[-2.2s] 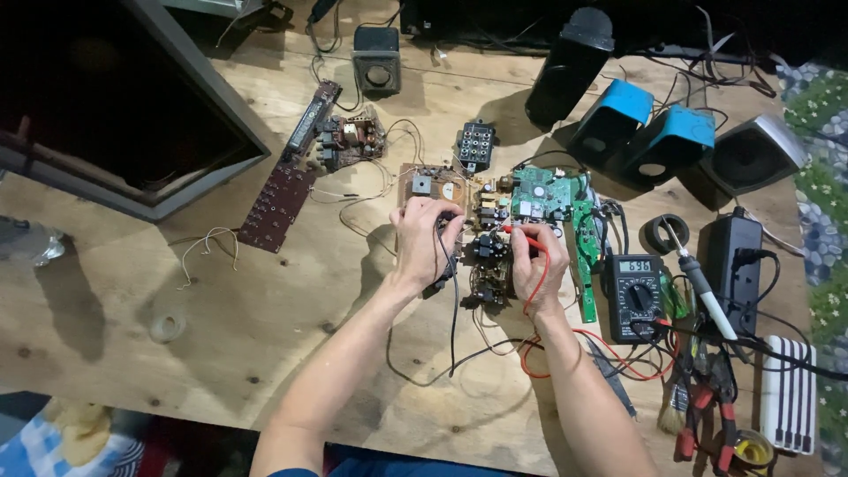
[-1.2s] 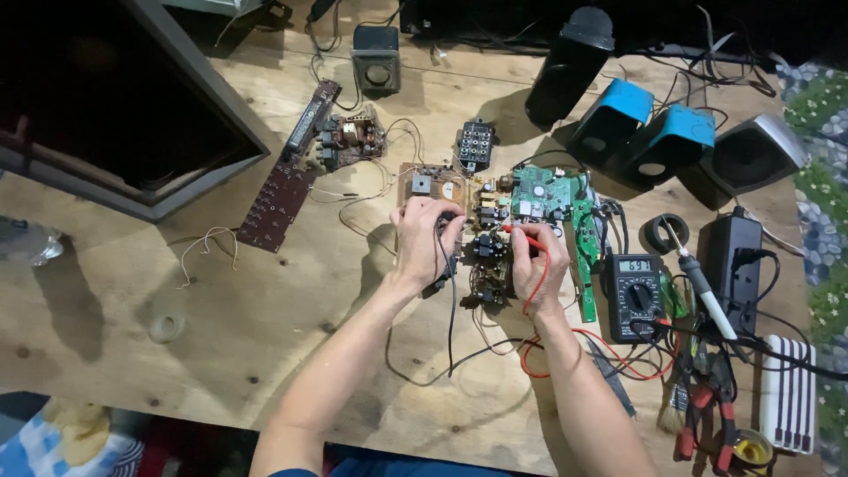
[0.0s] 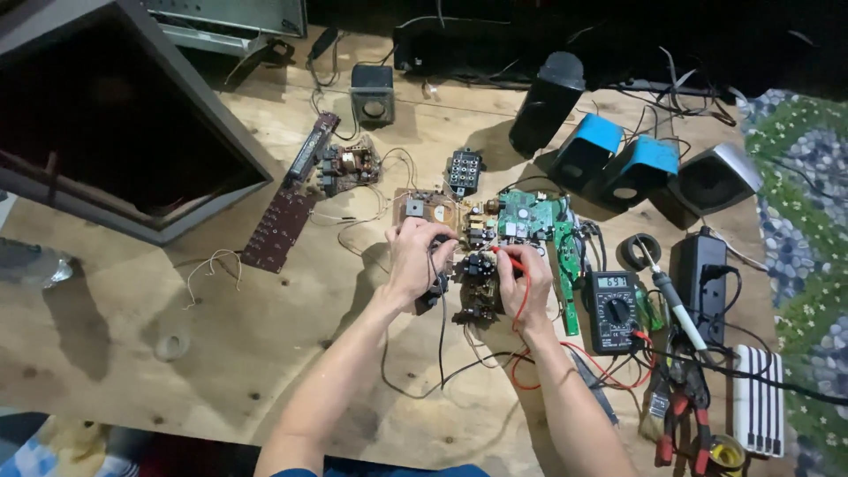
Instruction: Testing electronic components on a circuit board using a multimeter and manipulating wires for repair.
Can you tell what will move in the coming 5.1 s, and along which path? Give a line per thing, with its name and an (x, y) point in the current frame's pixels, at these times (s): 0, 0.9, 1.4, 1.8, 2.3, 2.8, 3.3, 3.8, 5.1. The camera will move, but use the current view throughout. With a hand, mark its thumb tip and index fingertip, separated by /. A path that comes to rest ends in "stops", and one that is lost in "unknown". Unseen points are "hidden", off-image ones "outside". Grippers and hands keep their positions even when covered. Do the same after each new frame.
black multimeter probe: (443, 238) (441, 220) stops
left hand: (455, 243)/(455, 239) (451, 224)/(453, 219) stops

